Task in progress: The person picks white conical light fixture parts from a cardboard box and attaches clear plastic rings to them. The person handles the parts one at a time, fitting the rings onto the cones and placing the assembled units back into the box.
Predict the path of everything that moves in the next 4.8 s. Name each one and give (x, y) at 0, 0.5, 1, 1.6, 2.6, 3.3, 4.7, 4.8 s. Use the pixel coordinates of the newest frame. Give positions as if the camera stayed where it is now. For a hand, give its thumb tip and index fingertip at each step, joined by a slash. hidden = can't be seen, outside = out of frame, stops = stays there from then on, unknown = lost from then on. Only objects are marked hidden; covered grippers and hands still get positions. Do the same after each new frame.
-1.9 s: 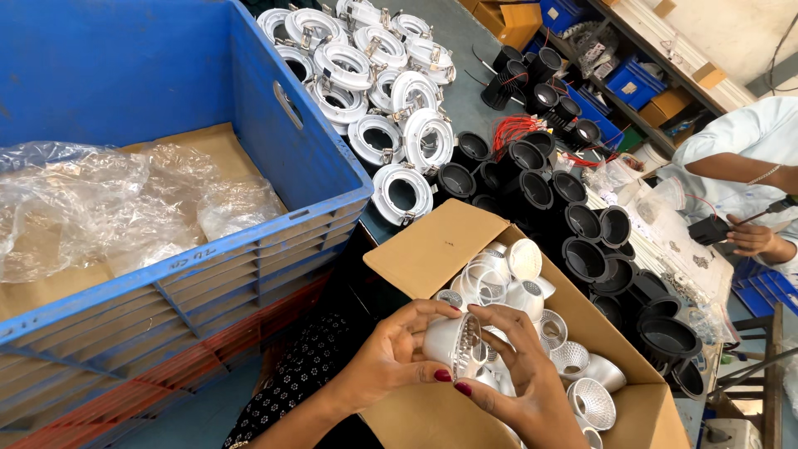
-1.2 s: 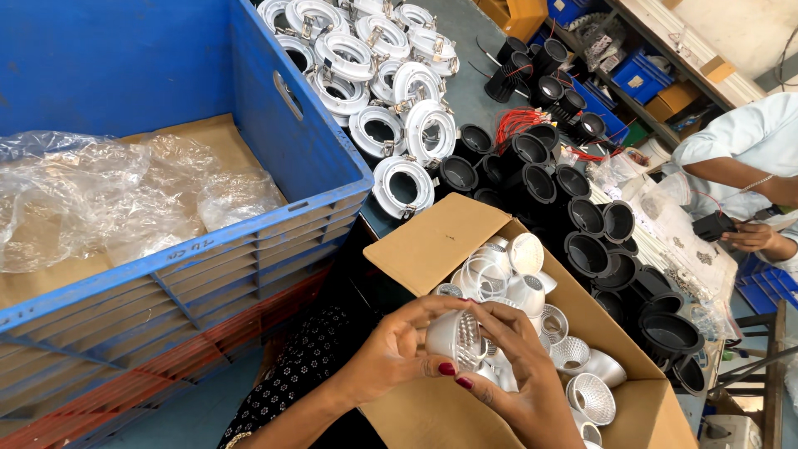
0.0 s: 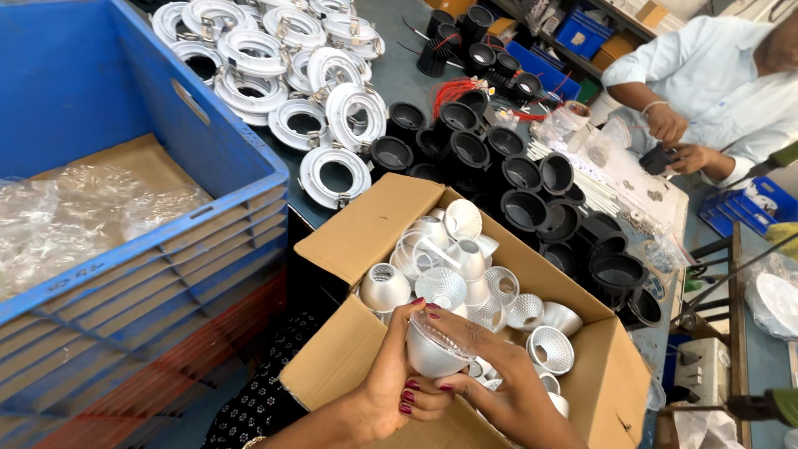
white conical reflector: (435, 347) (488, 363) (541, 350) hidden hidden hidden hidden hidden
clear plastic ring: (441, 335) (494, 355) (538, 345) hidden hidden hidden hidden hidden
white conical reflector: hidden hidden hidden hidden (515, 355) (494, 310) (374, 312) (374, 313)
clear plastic ring: hidden hidden hidden hidden hidden (497, 309) (381, 310) (381, 311)
left hand: (414, 296)/(435, 378) (468, 320)/(497, 332) (510, 367)/(505, 342) (468, 324)/(473, 310) (485, 347)/(486, 336) (437, 316)/(449, 276) (345, 292)/(378, 288) (348, 292)/(380, 290)
right hand: (437, 388)/(433, 319) (477, 394)/(489, 334) (530, 381)/(535, 323) (490, 281)/(479, 274) (529, 383)/(527, 374) (506, 353)/(501, 333) (372, 358)/(368, 270) (374, 360)/(368, 271)

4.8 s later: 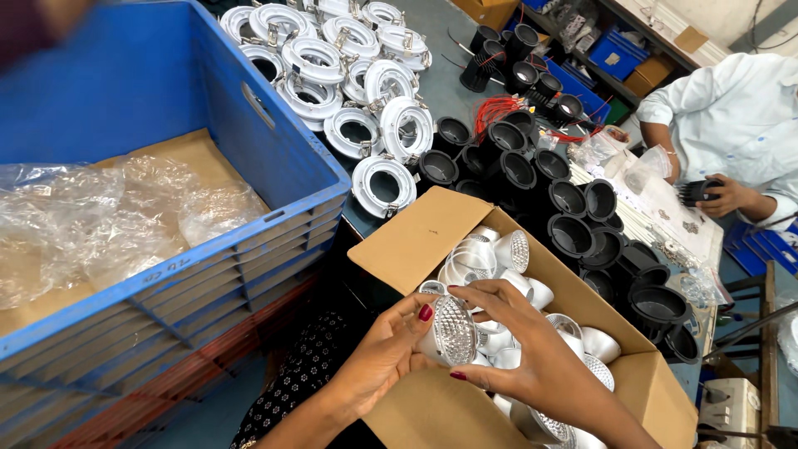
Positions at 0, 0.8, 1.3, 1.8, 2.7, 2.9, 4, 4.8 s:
white conical reflector: (448, 331) (469, 350) (499, 367) (530, 376) hidden hidden hidden hidden
clear plastic ring: (456, 329) (479, 343) (508, 361) (536, 368) hidden hidden hidden hidden
white conical reflector: hidden hidden hidden hidden (545, 403) (535, 388) (472, 330) (469, 362)
clear plastic ring: hidden hidden hidden hidden hidden hidden (517, 253) (491, 362)
left hand: (424, 307)/(447, 306) (451, 317)/(475, 299) (502, 347)/(497, 332) (500, 328)/(558, 370) (556, 444)/(540, 410) (539, 430)/(545, 377) (488, 375)/(477, 307) (460, 398)/(473, 326)
right hand: (455, 378)/(447, 288) (470, 386)/(469, 315) (488, 402)/(501, 349) (531, 416)/(529, 351) (509, 278)/(512, 250) (470, 281)/(485, 233) (503, 282)/(518, 234) (490, 407)/(491, 323)

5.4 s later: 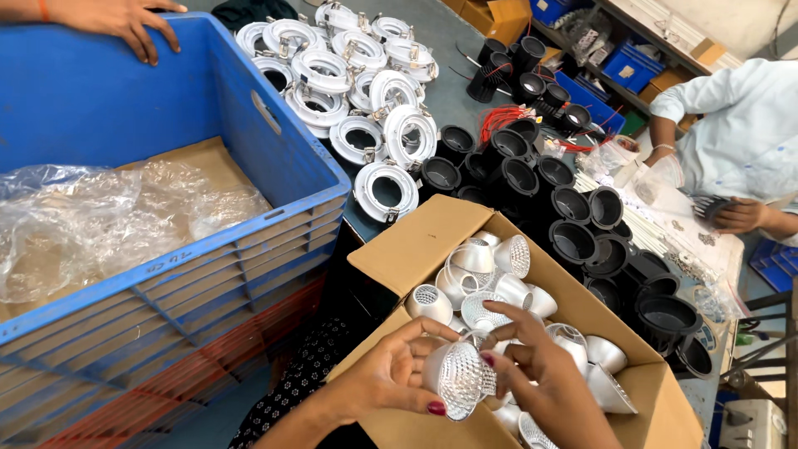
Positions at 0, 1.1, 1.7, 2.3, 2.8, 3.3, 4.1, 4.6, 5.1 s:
white conical reflector: (454, 378) (454, 362) (458, 350) (466, 382) (481, 386) (607, 354) hidden hidden hidden
clear plastic ring: (480, 362) (472, 362) (464, 345) (474, 375) (491, 373) hidden hidden hidden hidden
white conical reflector: hidden hidden hidden hidden hidden (495, 369) (428, 306) (376, 286) (403, 305)
clear plastic ring: hidden hidden hidden hidden hidden hidden (467, 265) (465, 254) (476, 292)
left hand: (436, 408)/(459, 338) (450, 383)/(458, 331) (448, 360)/(462, 315) (450, 331)/(491, 348) (463, 339)/(492, 403) (462, 314)/(492, 328) (419, 303)/(427, 271) (361, 282)/(371, 261) (393, 311)/(405, 271)
right hand: (492, 363)/(487, 310) (455, 408)/(464, 314) (447, 388)/(457, 323) (463, 423)/(466, 355) (472, 426)/(484, 364) (586, 369)/(603, 341) (466, 295)/(468, 263) (447, 292)/(468, 242) (456, 315)/(461, 254)

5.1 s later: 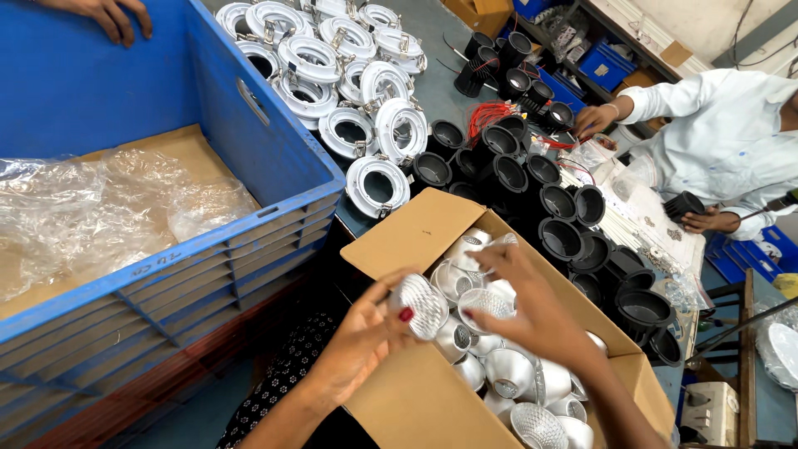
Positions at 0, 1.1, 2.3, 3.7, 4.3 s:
white conical reflector: (418, 307) (458, 350) (594, 330) stops
clear plastic ring: (486, 293) (473, 349) (614, 320) hidden hidden
left hand: (410, 314)/(415, 272) (460, 372)/(469, 303) (469, 298)/(473, 289) (522, 367)/(500, 363) (505, 350)/(484, 343)
right hand: (467, 316)/(470, 254) (470, 397)/(465, 319) (596, 348)/(608, 306) (572, 413)/(556, 370) (504, 406)/(490, 392)

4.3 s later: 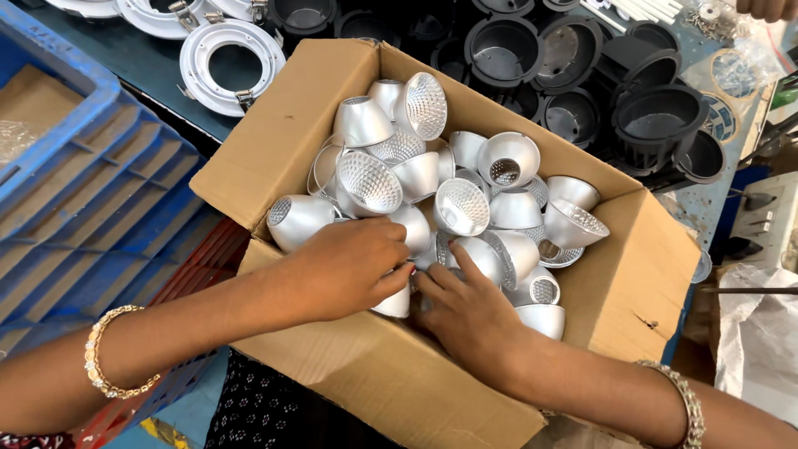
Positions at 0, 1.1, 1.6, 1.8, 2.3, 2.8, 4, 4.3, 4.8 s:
left hand: (407, 276)/(385, 271) (449, 186)/(454, 179) (449, 178)/(446, 173) (450, 195)/(460, 178) (445, 199)/(450, 194) (389, 170)/(424, 175) (206, 164)/(227, 164) (222, 212)/(229, 234) (326, 323)/(327, 315)
right hand: (438, 324)/(426, 310) (453, 270)/(441, 221) (456, 334)/(441, 317) (456, 335)/(447, 318) (456, 331)/(452, 313) (454, 336)/(450, 318) (435, 198)/(430, 152) (395, 155)/(369, 108) (427, 206)/(429, 179)

